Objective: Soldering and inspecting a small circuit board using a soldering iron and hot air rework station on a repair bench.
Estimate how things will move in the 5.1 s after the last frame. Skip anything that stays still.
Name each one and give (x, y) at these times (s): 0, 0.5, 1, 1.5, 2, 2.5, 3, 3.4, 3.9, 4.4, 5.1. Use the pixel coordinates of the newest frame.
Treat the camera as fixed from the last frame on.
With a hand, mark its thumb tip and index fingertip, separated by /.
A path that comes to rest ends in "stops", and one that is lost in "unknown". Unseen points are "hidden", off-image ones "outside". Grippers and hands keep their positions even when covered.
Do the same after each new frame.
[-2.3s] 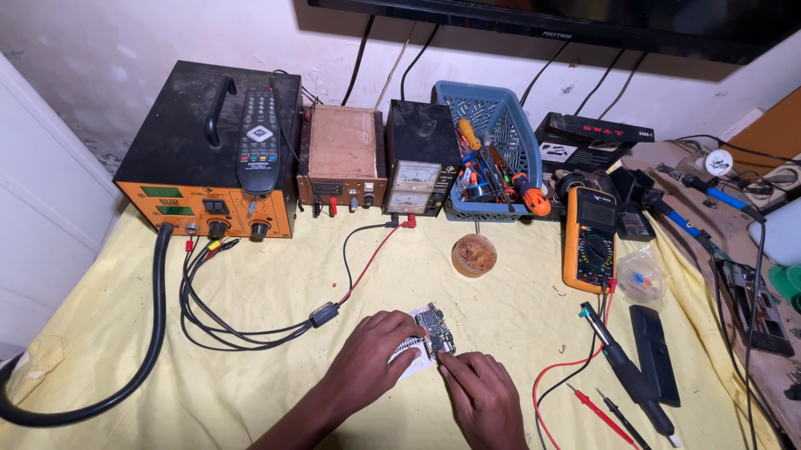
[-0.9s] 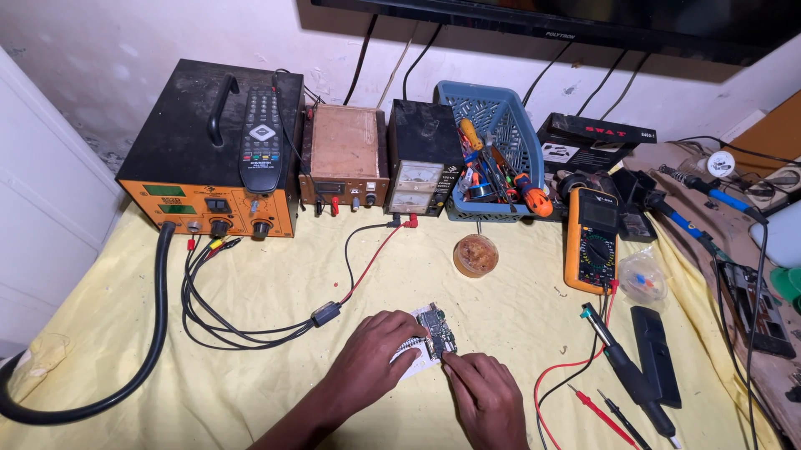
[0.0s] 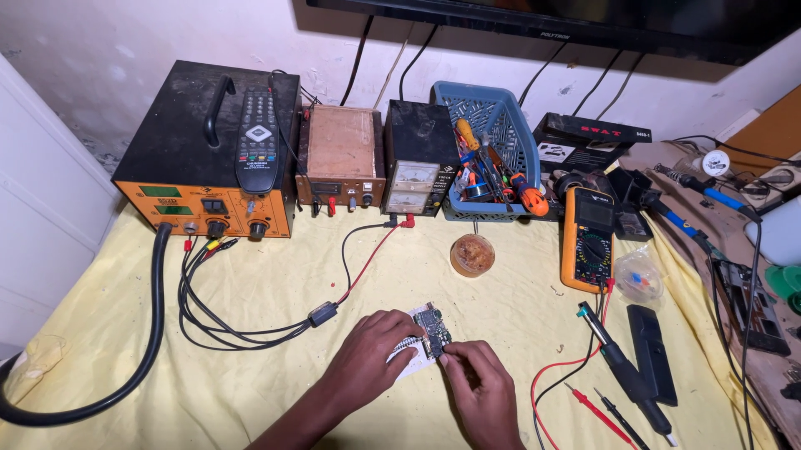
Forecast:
left hand: (413, 349)/(421, 337) (411, 348)/(423, 337) (411, 349)/(423, 337) (412, 349)/(423, 338) (412, 349)/(423, 336) (413, 350)/(423, 337) (412, 348)/(424, 337) (413, 349)/(431, 340) stops
right hand: (446, 358)/(442, 357) (439, 356)/(439, 353) (440, 356)/(438, 355) (441, 356)/(439, 354) (452, 354)/(443, 351) (450, 356)/(444, 351) (451, 338)/(439, 335) (442, 338)/(441, 331) stops

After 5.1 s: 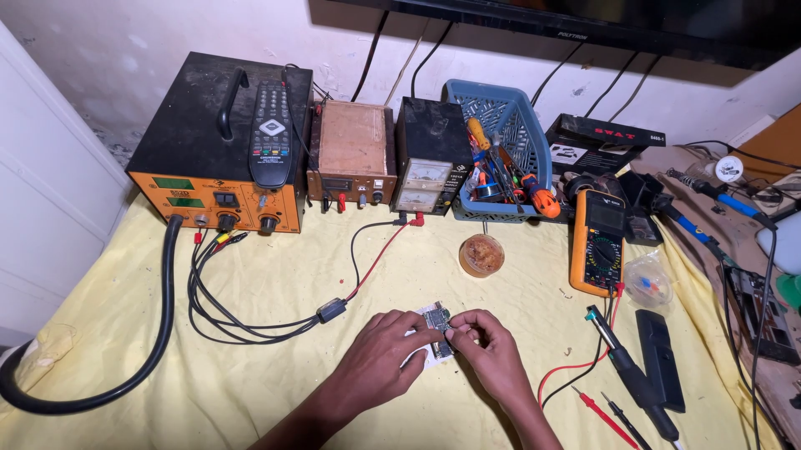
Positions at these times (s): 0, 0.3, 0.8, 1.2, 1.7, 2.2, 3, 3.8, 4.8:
left hand: (420, 351)/(444, 336) (420, 350)/(435, 326) stops
right hand: (450, 334)/(450, 329) (458, 341)/(449, 340) (456, 349)/(440, 335) (456, 349)/(438, 339) (456, 349)/(439, 339) (465, 343)/(451, 336) (453, 357)/(449, 351) (443, 361)/(450, 355) (451, 358)/(443, 351)

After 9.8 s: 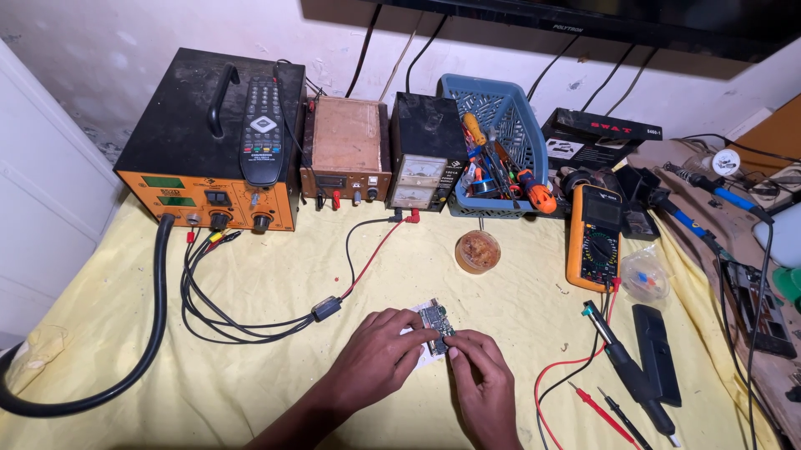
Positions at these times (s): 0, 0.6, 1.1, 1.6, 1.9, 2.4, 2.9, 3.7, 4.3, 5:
hot air gun with black hose: (56, 410) (56, 410) (56, 410) (56, 410) (56, 410) (56, 410) (56, 410) (25, 395) (34, 404) (37, 366)
left hand: (417, 345)/(439, 336) (418, 341)/(432, 325) (418, 338)/(431, 322) (419, 333)/(428, 327) (375, 321)/(386, 308) (36, 294)/(61, 295) (17, 345)/(1, 381) outside/(2, 352) (11, 324)/(37, 311) (40, 256)/(71, 269)
right hand: (456, 352)/(444, 341) (463, 349)/(451, 337) (463, 348)/(452, 337) (464, 347)/(455, 335) (465, 347)/(459, 336) (461, 346)/(454, 337) (460, 349)/(452, 340) stops

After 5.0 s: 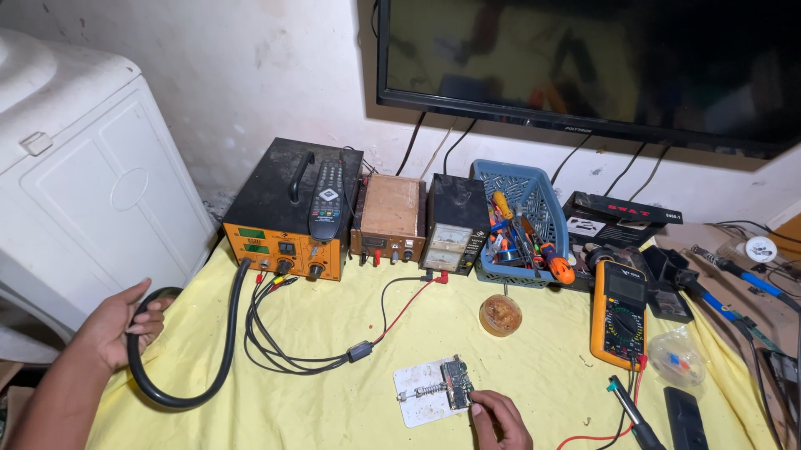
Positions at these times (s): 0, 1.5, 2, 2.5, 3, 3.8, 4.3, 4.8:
hot air gun with black hose: (138, 369) (141, 283) (124, 264) (133, 255) (135, 254) (177, 209) (185, 204) (222, 208)
left hand: (151, 284)/(169, 297) (160, 190)/(178, 193) (145, 173)/(168, 180) (148, 159)/(170, 180) (148, 154)/(172, 179) (162, 125)/(176, 123) (172, 84)/(197, 87) (215, 85)/(237, 77)

